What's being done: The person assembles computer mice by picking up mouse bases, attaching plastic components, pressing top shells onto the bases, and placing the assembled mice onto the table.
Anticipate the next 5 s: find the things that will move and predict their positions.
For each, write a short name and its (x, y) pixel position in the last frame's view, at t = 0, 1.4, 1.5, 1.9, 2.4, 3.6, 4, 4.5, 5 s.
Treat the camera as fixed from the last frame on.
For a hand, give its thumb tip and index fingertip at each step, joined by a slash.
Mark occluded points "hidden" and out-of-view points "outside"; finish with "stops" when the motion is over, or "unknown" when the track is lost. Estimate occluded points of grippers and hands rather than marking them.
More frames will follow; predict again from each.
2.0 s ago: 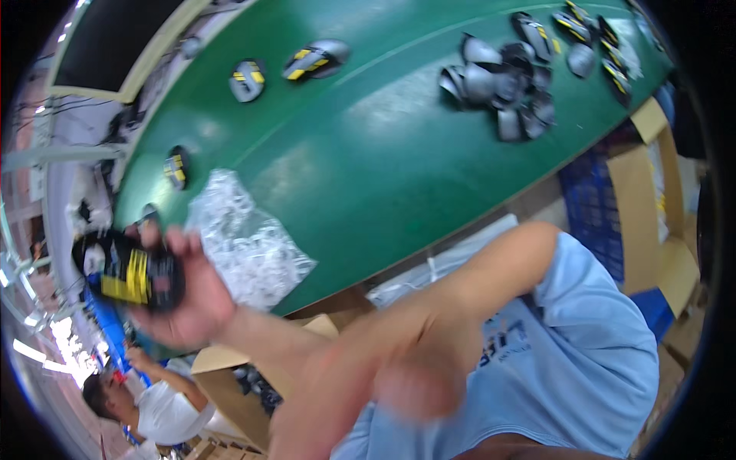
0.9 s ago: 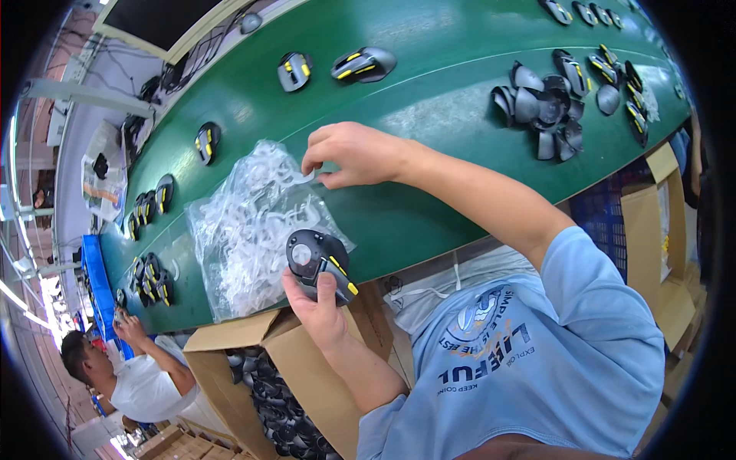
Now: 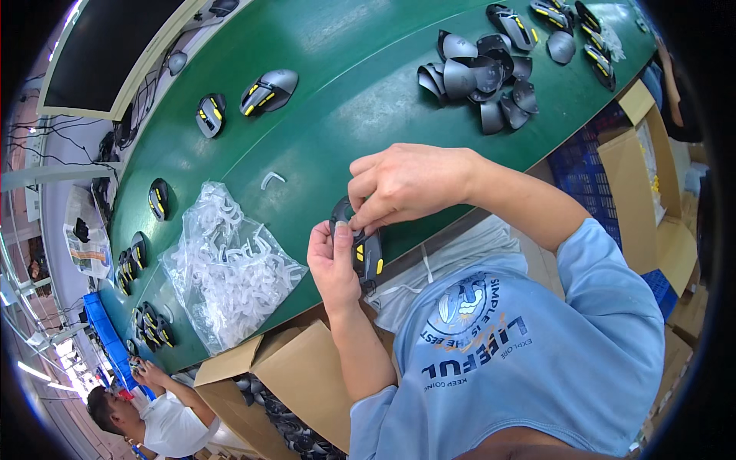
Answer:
black mouse base with yellow buttons: (358, 244) (367, 235) (366, 240) (371, 238) (379, 224) (384, 201) (392, 211) (419, 252) (422, 258)
gray curved mouse top shell: (524, 97) (524, 97) (524, 97) (524, 97) (524, 97) (536, 86) (382, 190) (428, 227) (440, 232)
translucent white V-shaped plastic strip: (352, 233) (365, 239) (364, 247) (371, 248) (378, 235) hidden hidden hidden hidden
left hand: (339, 224)/(340, 222) (340, 230)/(344, 224) (338, 235)/(341, 229) (346, 242)/(344, 233) (340, 229)/(350, 212) (365, 197)/(363, 172) (366, 208)/(366, 180) (409, 247)/(433, 214) (404, 252)/(434, 217)
right hand: (377, 229)/(367, 225) (378, 226)/(354, 207) (377, 232)/(352, 210) (382, 229)/(355, 203) (394, 211)/(366, 194) (552, 100)/(548, 94) (413, 177)/(411, 179) (450, 250)/(414, 220) (466, 251)/(435, 224)

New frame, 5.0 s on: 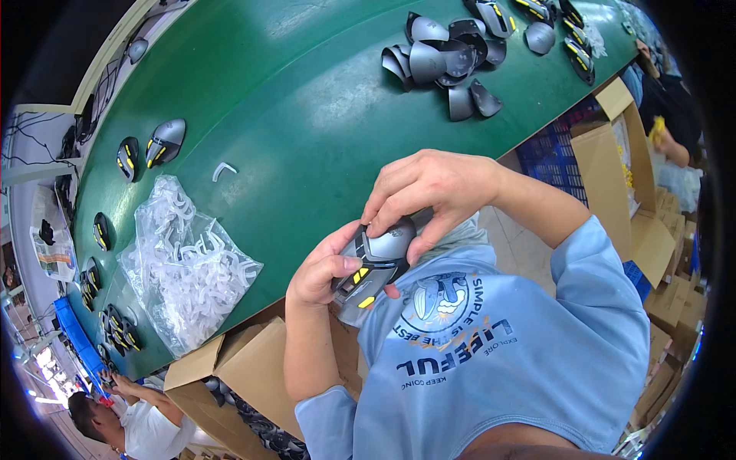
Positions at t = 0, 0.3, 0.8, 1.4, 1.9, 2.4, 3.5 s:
black mouse base with yellow buttons: (370, 268) (370, 267) (371, 266) (372, 266) (371, 240) (362, 214) (322, 194)
gray curved mouse top shell: (389, 239) (390, 244) (394, 246) (394, 246) (375, 223) hidden (330, 182)
left hand: (350, 262)/(384, 222) (365, 267)/(386, 223) (365, 262)/(384, 223) (364, 268)/(388, 231) (392, 253)/(361, 221) (374, 227)/(346, 208) (340, 201)/(299, 185)
right hand: (417, 261)/(382, 233) (416, 263)/(383, 240) (414, 257)/(386, 236) (421, 261)/(380, 236) (351, 190)/(346, 206) (348, 130)/(354, 186) (342, 224)/(341, 167)

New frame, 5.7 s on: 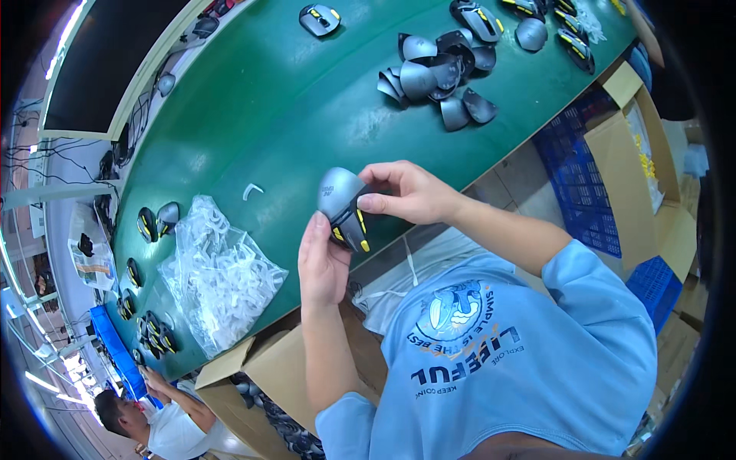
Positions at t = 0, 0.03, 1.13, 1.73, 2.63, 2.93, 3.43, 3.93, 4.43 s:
black mouse base with yellow buttons: (346, 214) (342, 214) (332, 203) (330, 213) (340, 204) (337, 202) (332, 226) (385, 287) (429, 327)
gray curved mouse top shell: (339, 191) (335, 191) (335, 186) (327, 190) (357, 189) (352, 186) (351, 210) (406, 275) (449, 316)
left hand: (321, 213)/(336, 204) (318, 215)/(334, 203) (354, 200)/(316, 183) (353, 210)/(306, 192) (366, 206)/(320, 188) (359, 192)/(316, 176) (350, 229)/(318, 200) (396, 291)/(390, 273) (444, 332)/(433, 317)
right hand: (360, 210)/(349, 193) (359, 207)/(348, 197) (176, 232)/(133, 151) (315, 197)/(306, 155) (340, 43)/(338, 109) (256, 96)/(284, 160) (362, 235)/(325, 199) (420, 274)/(405, 256) (464, 307)/(445, 300)

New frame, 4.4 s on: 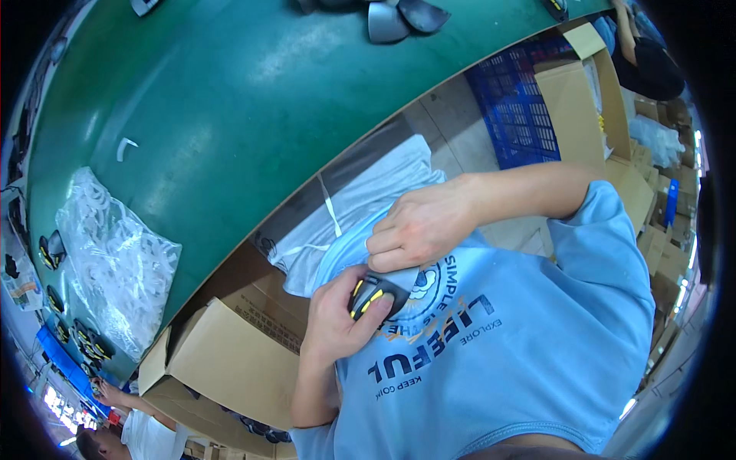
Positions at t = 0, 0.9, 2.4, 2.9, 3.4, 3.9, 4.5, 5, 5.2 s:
black mouse base with yellow buttons: (376, 296) (337, 256) (110, 136) (71, 90) hidden hidden hidden hidden hidden
black mouse base with yellow buttons: (144, 5) (144, 5) (144, 5) (112, 32) (120, 269) (189, 159) (213, 151) (202, 162) (213, 161)
gray curved mouse top shell: (399, 279) (349, 232) (112, 105) (64, 99) hidden hidden hidden hidden hidden
translucent white V-shaped plastic strip: (124, 143) (124, 143) (124, 143) (124, 143) (161, 131) (222, 118) (232, 115) (229, 167) (224, 161)
left hand: (394, 297)/(377, 278) (327, 255)/(296, 224) (147, 118)/(125, 125) (135, 22)/(101, 61) (153, 272)/(144, 241) (253, 161)/(211, 171) (269, 152)/(225, 149) (210, 164)/(214, 158) (205, 156)/(226, 158)
right hand: (415, 264)/(390, 257) (350, 256)/(323, 207) (235, 109)/(228, 42) (283, 170)/(269, 153) (147, 152)/(147, 145) (237, 117)/(235, 107) (247, 93)/(247, 85) (249, 155)/(243, 144) (245, 149)/(236, 139)

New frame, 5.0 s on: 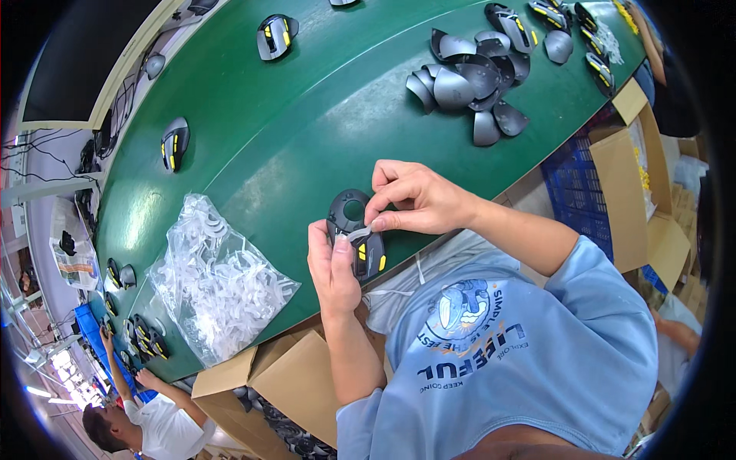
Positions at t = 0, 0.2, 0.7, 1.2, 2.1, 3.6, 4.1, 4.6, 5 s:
black mouse base with yellow buttons: (357, 235) (364, 235) (371, 231) (395, 234) (361, 210) (376, 242) (392, 274) (395, 277) (397, 280)
gray curved mouse top shell: (452, 90) (452, 90) (452, 90) (452, 90) (397, 173) (373, 212) (406, 247) (414, 249) (415, 260)
translucent white V-shaped plastic strip: (355, 235) (353, 229) (366, 228) (371, 244) (364, 218) hidden hidden hidden hidden
left hand: (342, 230)/(339, 223) (338, 223)/(347, 225) (351, 219)/(354, 226) (348, 239)/(349, 235) (334, 217)/(334, 201) (351, 227)/(359, 218) (365, 247)/(389, 232) (376, 248)/(396, 241) (380, 249)/(399, 245)
right hand: (377, 229)/(372, 220) (375, 225)/(371, 217) (386, 225)/(384, 212) (376, 237)/(355, 217) (415, 190)/(389, 130) (389, 202)/(396, 194) (427, 267)/(386, 231) (436, 274)/(402, 239) (438, 282)/(401, 250)

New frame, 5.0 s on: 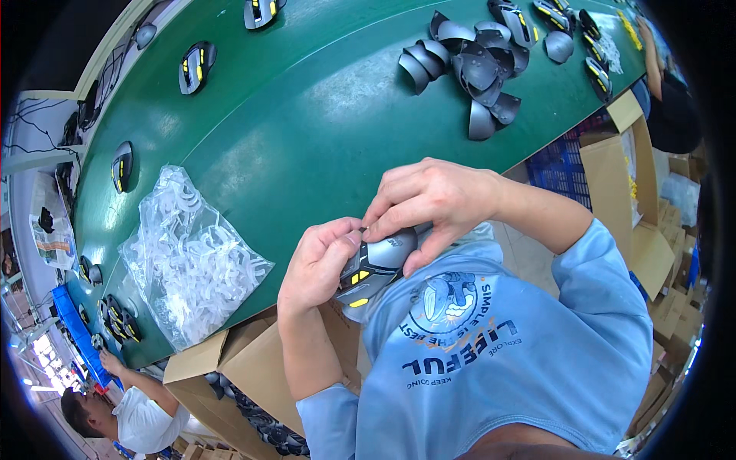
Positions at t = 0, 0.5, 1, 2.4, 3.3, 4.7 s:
black mouse base with yellow buttons: (370, 267) (372, 261) (378, 225) (361, 180) (245, 97) (149, 124)
black mouse base with yellow buttons: (195, 68) (195, 68) (195, 68) (195, 68) (195, 68) (169, 125)
gray curved mouse top shell: (391, 247) (384, 235) hidden (375, 169) (236, 67) hidden
left hand: (355, 234)/(375, 231) (357, 240)/(364, 228) (389, 231)/(373, 222) (382, 191)/(330, 181) (196, 89)/(239, 72) (146, 104)/(164, 118)
right hand: (415, 272)/(377, 236) (407, 245)/(390, 222) (358, 142)/(376, 188) (378, 206)/(371, 160) (362, 189)/(349, 174) (347, 155)/(326, 156)

